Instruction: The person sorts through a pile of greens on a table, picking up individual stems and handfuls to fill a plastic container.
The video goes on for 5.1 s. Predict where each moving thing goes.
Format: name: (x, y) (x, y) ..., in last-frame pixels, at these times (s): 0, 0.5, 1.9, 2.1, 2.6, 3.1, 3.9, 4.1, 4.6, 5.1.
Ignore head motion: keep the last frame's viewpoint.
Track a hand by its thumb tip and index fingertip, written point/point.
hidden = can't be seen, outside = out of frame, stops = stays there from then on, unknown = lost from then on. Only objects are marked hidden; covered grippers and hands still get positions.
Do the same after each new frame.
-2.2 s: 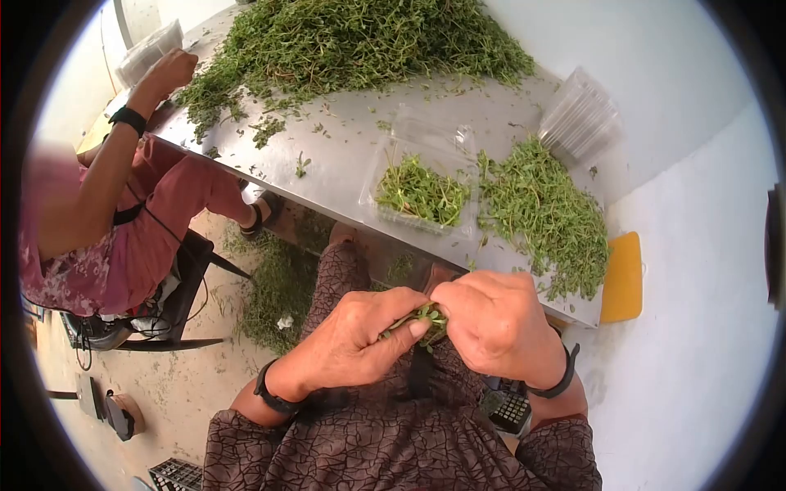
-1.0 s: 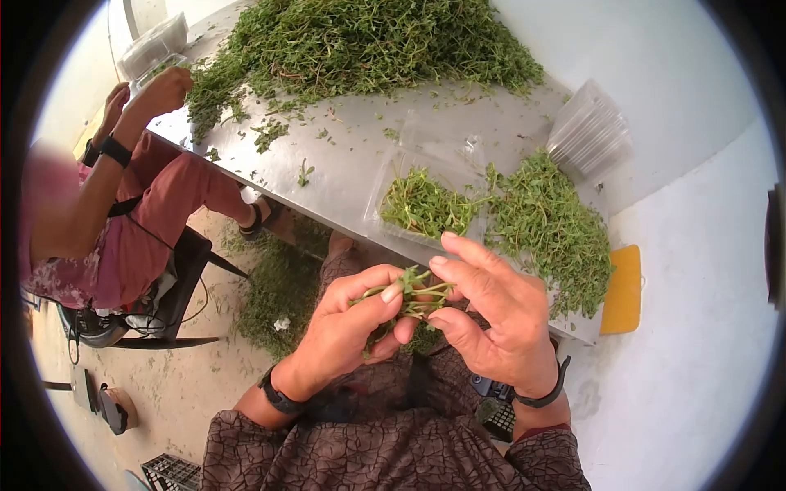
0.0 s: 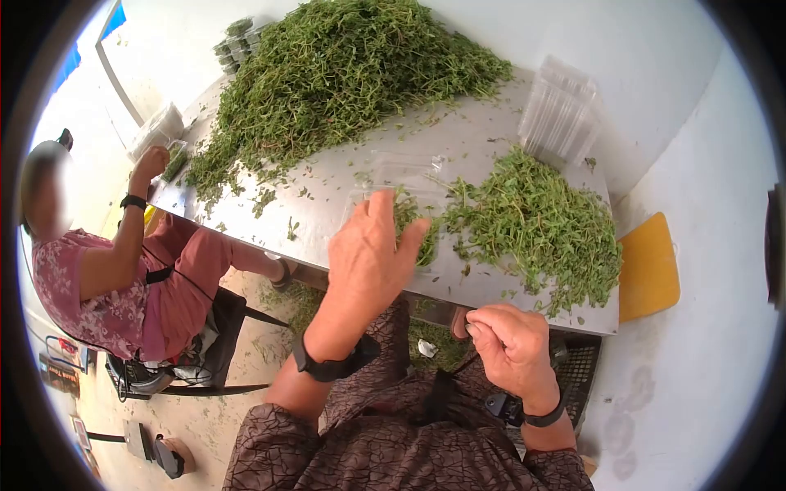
left hand: (413, 220)/(387, 196) (349, 244)/(353, 212) (413, 272)/(411, 236) (424, 276)/(414, 241) (397, 277)/(404, 256) (366, 282)/(369, 260) (402, 357)/(408, 352) (411, 342)/(414, 341) (413, 332)/(416, 330) (411, 324)/(416, 326)
right hand: (469, 327)/(473, 317) (475, 305)/(478, 283) (445, 241)/(452, 213) (436, 238)/(438, 212) (423, 232)/(427, 220) (419, 276)/(420, 254) (543, 212)/(539, 191) (520, 211)/(518, 193) (537, 193)/(542, 195) (534, 198)/(539, 203)

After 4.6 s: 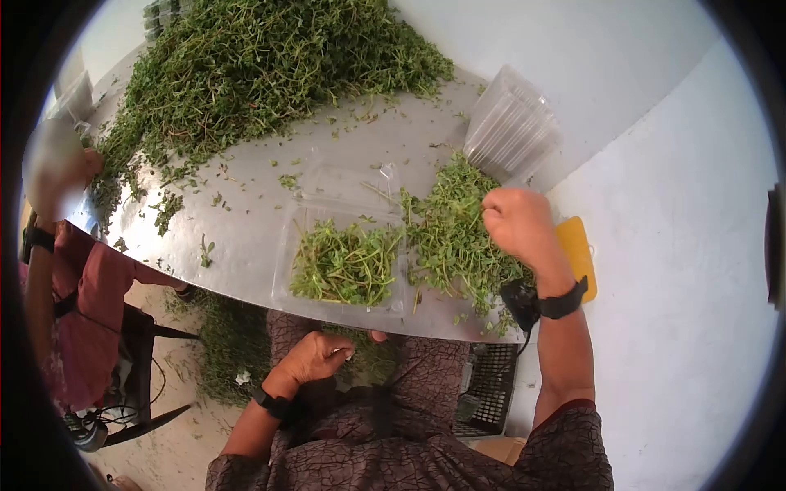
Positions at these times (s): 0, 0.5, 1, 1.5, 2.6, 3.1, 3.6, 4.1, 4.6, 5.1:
handful of leafy greens: (484, 214) (478, 215) (407, 201) hidden hidden hidden hidden hidden hidden hidden
handful of leafy greens: hidden hidden hidden hidden (459, 249) (440, 237) (428, 215) hidden hidden hidden
left hand: (348, 354)/(350, 351) (345, 345)/(349, 346) (345, 344)/(351, 345) (343, 342)/(351, 344) stops
right hand: (491, 214)/(496, 215) (496, 224)/(500, 229) (415, 223)/(411, 224) (428, 232)/(425, 215) (463, 257)/(470, 253) (451, 251)/(459, 248) (441, 223)/(434, 220) (426, 242)/(425, 222) (474, 283)/(479, 270) (498, 247)/(502, 244)

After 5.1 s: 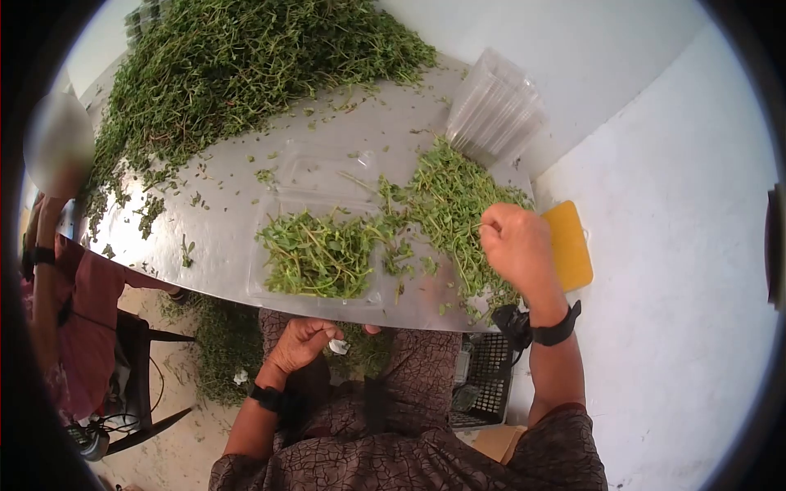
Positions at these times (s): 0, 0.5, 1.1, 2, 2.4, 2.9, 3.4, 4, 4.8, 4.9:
handful of leafy greens: hidden (477, 220) (402, 215) hidden hidden hidden hidden hidden hidden hidden
left hand: (332, 331)/(338, 337) (329, 331)/(337, 337) (332, 331)/(338, 335) (306, 359)/(279, 285) (332, 332)/(292, 269) (291, 346)/(261, 264) (319, 342)/(297, 276) (307, 327)/(273, 272) (316, 318)/(274, 285) (313, 325)/(273, 287)
right hand: (483, 232)/(487, 229) (479, 226)/(481, 221) (424, 216)/(416, 204) (370, 294)/(367, 260) (368, 295)/(373, 270) (381, 291)/(379, 256) (343, 290)/(334, 256) (360, 276)/(362, 257) (363, 290)/(370, 267) (365, 294)/(371, 268)

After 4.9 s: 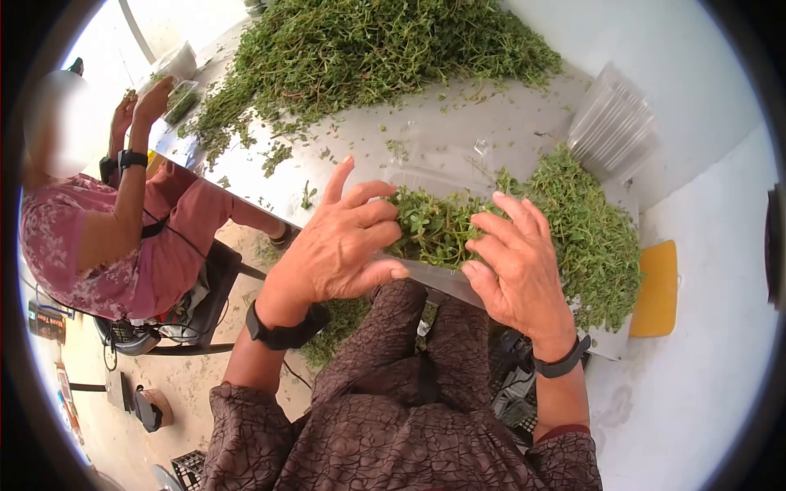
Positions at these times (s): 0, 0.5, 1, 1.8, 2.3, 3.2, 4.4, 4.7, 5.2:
left hand: (413, 281)/(385, 241) (416, 288)/(410, 234) (416, 272)/(398, 236) (395, 286)/(404, 239) (410, 273)/(383, 244) (391, 284)/(385, 246) (407, 277)/(400, 227) (419, 282)/(413, 234) (410, 346)/(412, 317)
right hand: (467, 268)/(478, 247) (481, 268)/(484, 231) (466, 260)/(475, 256) (459, 255)/(467, 235) (463, 251)/(472, 231) (464, 248)/(473, 231) (492, 245)/(490, 232) (460, 271)/(469, 255) (579, 250)/(588, 232)

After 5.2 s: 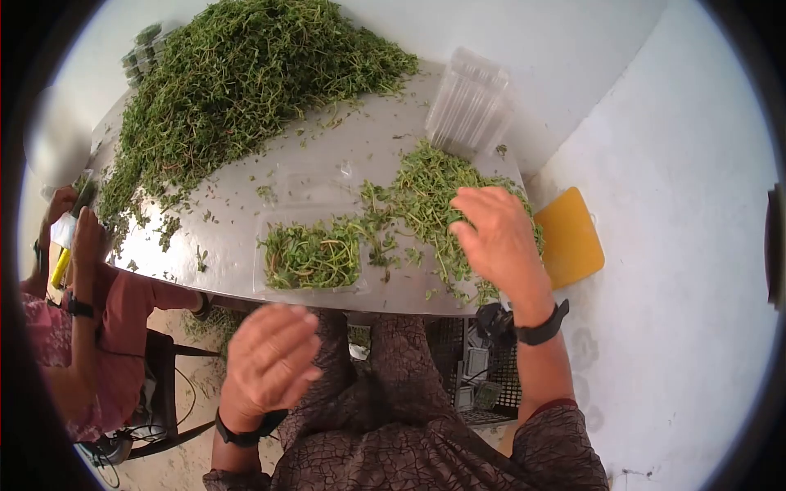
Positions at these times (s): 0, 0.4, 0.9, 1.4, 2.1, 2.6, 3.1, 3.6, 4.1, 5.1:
bunch of greens with a reddish stem: hidden (471, 208) (496, 190) (484, 205) (345, 300) (345, 320) (351, 324) (356, 358) (328, 347) (337, 380)
left hand: (321, 365)/(311, 338) (358, 381)/(355, 368) (368, 379)/(370, 365) (377, 288)/(395, 251) (352, 330)/(349, 252) (334, 317)/(349, 288) (349, 328)/(357, 305) (363, 359)/(363, 347) (317, 335)/(337, 326) (342, 372)/(357, 373)
right hand: (452, 228)/(455, 208) (474, 212)/(483, 211) (508, 175)/(504, 176) (500, 195)/(487, 189) (373, 320)/(371, 300) (377, 333)/(378, 318) (389, 342)/(382, 325) (388, 355)/(385, 349) (388, 340)/(389, 306) (391, 326)/(388, 304)

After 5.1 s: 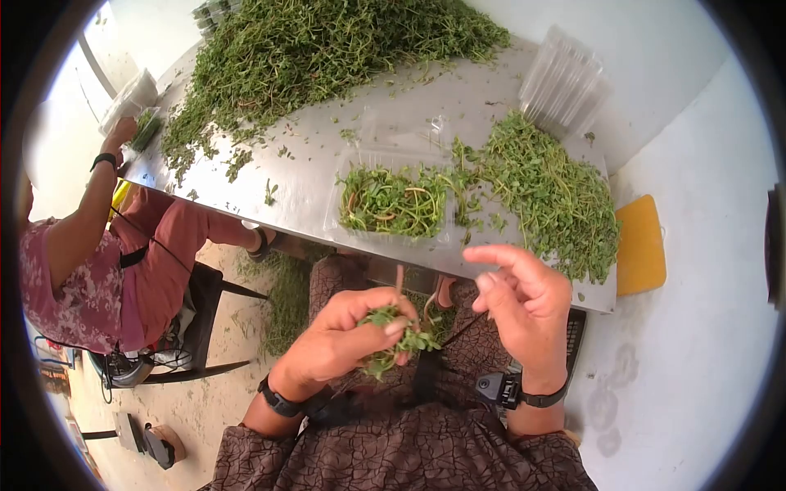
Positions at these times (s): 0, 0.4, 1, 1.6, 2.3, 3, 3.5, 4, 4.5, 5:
bunch of greens with a reddish stem: (395, 336) (359, 307) (348, 301) (333, 263) (408, 193) hidden hidden hidden hidden hidden
small green sprig: hidden (464, 204) (511, 176) hidden hidden hidden hidden hidden hidden hidden
left hand: (404, 329)/(419, 332) (365, 293)/(383, 298) (346, 284)/(369, 287) (308, 231)/(341, 231) (390, 212)/(399, 143) (386, 247)/(406, 205) (388, 254)/(400, 216) (366, 255)/(383, 214) (390, 248)/(406, 203) (396, 253)/(407, 219)
right hand: (467, 289)/(468, 264) (462, 215)/(468, 198) (516, 187)/(514, 192) (550, 210)/(559, 195) (500, 238)/(501, 228) (453, 242)/(448, 212) (423, 234)/(431, 209) (463, 230)/(466, 200) (431, 253)/(433, 223) (408, 208)/(412, 170)

